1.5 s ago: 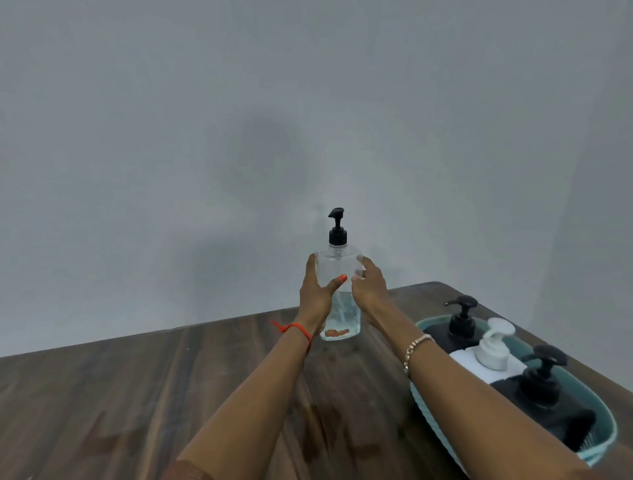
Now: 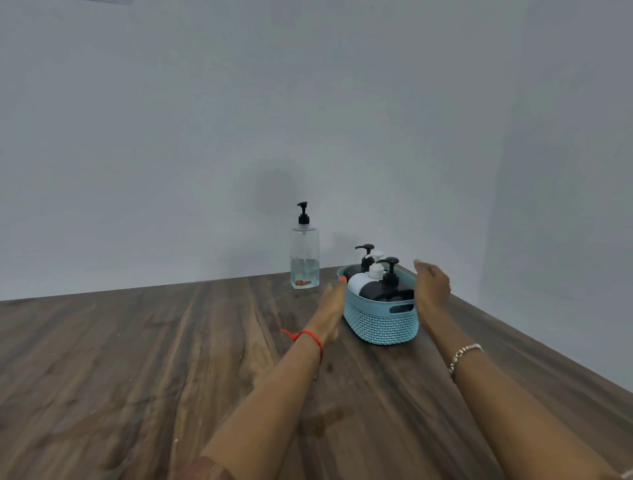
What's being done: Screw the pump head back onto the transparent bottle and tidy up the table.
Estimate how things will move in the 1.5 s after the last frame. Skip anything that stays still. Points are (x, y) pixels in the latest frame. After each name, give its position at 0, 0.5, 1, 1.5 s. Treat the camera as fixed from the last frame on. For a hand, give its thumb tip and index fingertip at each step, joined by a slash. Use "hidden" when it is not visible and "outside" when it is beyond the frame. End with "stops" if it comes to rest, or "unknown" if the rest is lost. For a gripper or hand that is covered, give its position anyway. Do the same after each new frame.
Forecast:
teal basket with pump bottles: (381, 307) (380, 310) (257, 317) (163, 356)
left hand: (344, 273)/(334, 282) (354, 296)/(362, 298) (224, 301)/(240, 303) (109, 339)/(124, 352)
right hand: (418, 261)/(415, 264) (414, 293)/(408, 289) (302, 294)/(292, 300) (215, 328)/(202, 328)

